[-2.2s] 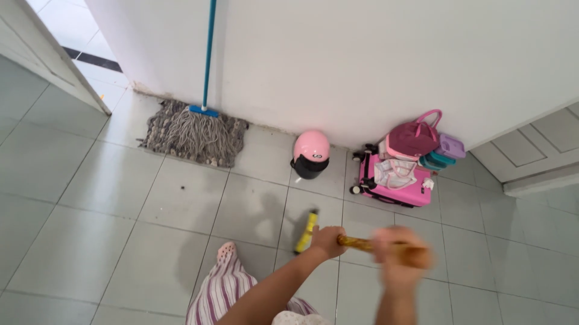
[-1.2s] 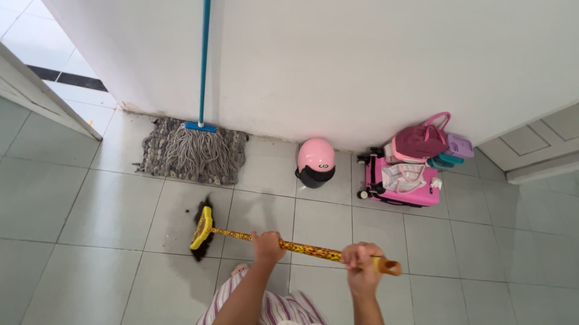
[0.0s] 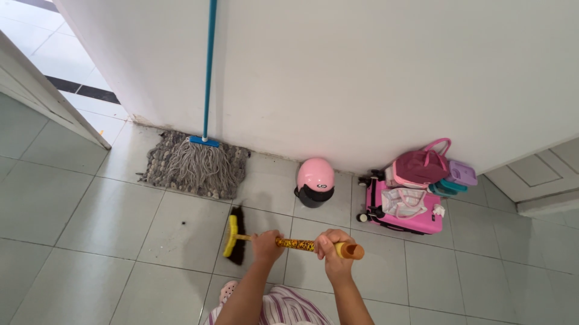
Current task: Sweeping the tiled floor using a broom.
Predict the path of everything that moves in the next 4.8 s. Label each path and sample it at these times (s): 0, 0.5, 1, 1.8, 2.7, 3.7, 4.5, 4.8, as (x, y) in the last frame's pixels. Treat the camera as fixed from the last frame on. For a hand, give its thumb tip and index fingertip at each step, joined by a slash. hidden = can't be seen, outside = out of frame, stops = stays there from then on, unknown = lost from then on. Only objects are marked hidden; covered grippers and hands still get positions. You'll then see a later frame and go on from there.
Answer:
yellow broom with leopard-print handle: (286, 243) (319, 249) (313, 257) (305, 249) (276, 252) (292, 248) (286, 219) (301, 165)
left hand: (283, 239)/(280, 240) (311, 250)/(311, 246) (318, 258)/(315, 254) (299, 247)/(296, 244) (274, 243)/(270, 244) (299, 241)/(293, 244) (289, 221)/(287, 222) (310, 162)/(302, 170)
right hand: (323, 238)/(327, 249) (402, 247)/(401, 255) (318, 256)/(325, 263) (386, 250)/(385, 261) (311, 256)/(319, 269) (301, 249)/(310, 260) (357, 209)/(359, 221) (316, 176)/(330, 172)

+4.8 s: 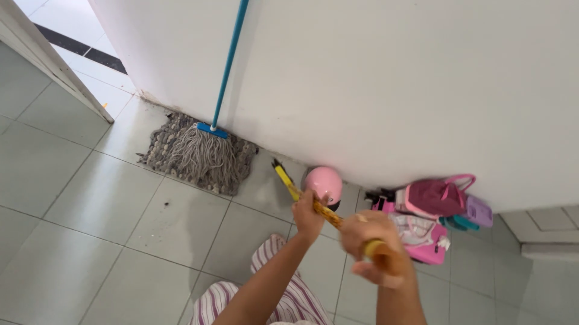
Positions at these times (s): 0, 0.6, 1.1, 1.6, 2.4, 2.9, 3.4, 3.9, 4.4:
yellow broom with leopard-print handle: (323, 211) (338, 192) (372, 182) (334, 188) (331, 186) (339, 198) (334, 187) (352, 191) (309, 217)
left hand: (329, 196)/(318, 202) (333, 191)/(324, 192) (361, 177)/(354, 184) (327, 190)/(321, 189) (328, 185)/(323, 182) (333, 196)/(327, 202) (330, 188)/(325, 184) (340, 198)/(338, 194) (305, 218)/(305, 210)
right hand: (352, 266)/(368, 257) (378, 212)/(383, 203) (456, 201)/(457, 201) (375, 206)/(381, 197) (358, 211)/(364, 205) (396, 199)/(406, 199) (366, 209)/(372, 203) (419, 189)/(423, 193) (331, 251)/(340, 243)

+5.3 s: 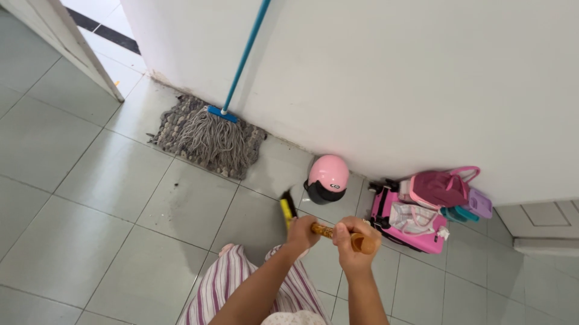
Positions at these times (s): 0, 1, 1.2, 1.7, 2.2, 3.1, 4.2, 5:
yellow broom with leopard-print handle: (319, 229) (318, 225) (291, 214) (257, 189) (252, 168) (219, 86) (203, 108) (168, 137)
left hand: (325, 225)/(318, 228) (321, 224)/(315, 224) (297, 215)/(294, 214) (260, 186)/(256, 190) (264, 176)/(261, 177) (211, 93)/(213, 107) (198, 117)/(194, 118) (166, 136)/(166, 140)
right hand: (342, 223)/(340, 232) (357, 223)/(361, 228) (315, 206)/(322, 216) (321, 182)/(321, 190) (264, 118)/(269, 125) outside (225, 53)/(240, 51) (178, 112)/(195, 103)

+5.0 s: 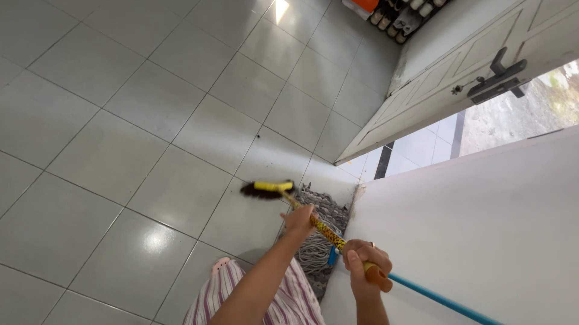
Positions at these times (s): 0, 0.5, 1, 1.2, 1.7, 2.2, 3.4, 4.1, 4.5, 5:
yellow broom with leopard-print handle: (319, 226) (330, 198) (280, 235) (304, 210) (323, 185) (304, 213) (300, 203) (307, 185) (294, 208) (307, 189)
left hand: (317, 216)/(313, 216) (334, 191)/(321, 202) (269, 232)/(263, 228) (290, 203)/(288, 202) (304, 176)/(303, 185) (292, 208)/(291, 212) (287, 202)/(280, 202) (299, 182)/(293, 184) (287, 202)/(280, 204) (304, 181)/(295, 176)
right hand: (351, 250)/(361, 265) (441, 194)/(444, 191) (322, 227)/(332, 225) (336, 225)/(351, 220) (407, 178)/(409, 168) (343, 207)/(357, 199) (326, 200)/(345, 200) (365, 139)/(376, 148) (324, 187)/(340, 188) (330, 199)/(348, 196)

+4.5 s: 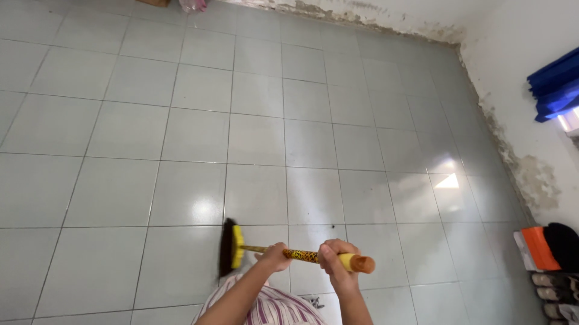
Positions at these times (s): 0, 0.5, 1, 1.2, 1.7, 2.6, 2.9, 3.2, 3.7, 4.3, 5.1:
yellow broom with leopard-print handle: (293, 254) (315, 254) (297, 248) (308, 254) (348, 232) (297, 184) (319, 179) (317, 167) (299, 182) (323, 180) (305, 188)
left hand: (294, 257)/(288, 254) (320, 261)/(320, 253) (290, 254)/(285, 249) (301, 260)/(297, 257) (346, 242)/(344, 239) (297, 199)/(297, 197) (322, 194)/(321, 191) (318, 183)/(312, 184) (292, 197)/(290, 195) (315, 195)/(314, 193) (297, 198)/(298, 198)
right hand: (325, 247)/(333, 264) (319, 257)/(331, 273) (360, 238)/(365, 257) (358, 245)/(363, 264) (367, 224)/(372, 238) (322, 168)/(330, 181) (324, 166)/(332, 175) (363, 141)/(368, 155) (323, 160)/(330, 175) (334, 168)/(349, 171) (312, 169)/(322, 181)

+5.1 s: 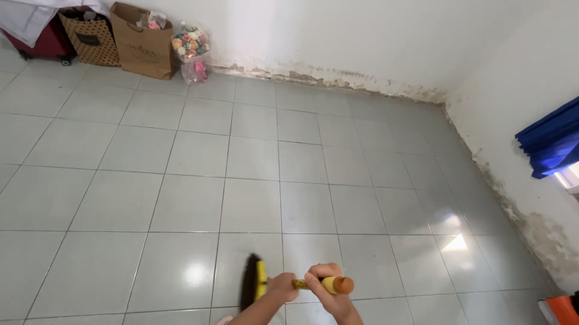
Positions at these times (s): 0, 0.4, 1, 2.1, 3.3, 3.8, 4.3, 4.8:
yellow broom with leopard-print handle: (299, 284) (301, 279) (263, 279) (274, 276) (251, 217) (298, 220) (290, 192) (288, 214)
left hand: (293, 289)/(293, 288) (313, 283)/(309, 288) (255, 288)/(251, 285) (271, 285)/(264, 279) (246, 231)/(247, 229) (301, 235)/(304, 231) (286, 213)/(288, 212) (284, 230)/(286, 229)
right hand: (305, 274)/(317, 288) (286, 295)/(304, 297) (299, 259)/(310, 274) (319, 259)/(323, 271) (290, 195)/(293, 209) (298, 204)/(305, 211) (326, 166)/(332, 177) (299, 192)/(309, 201)

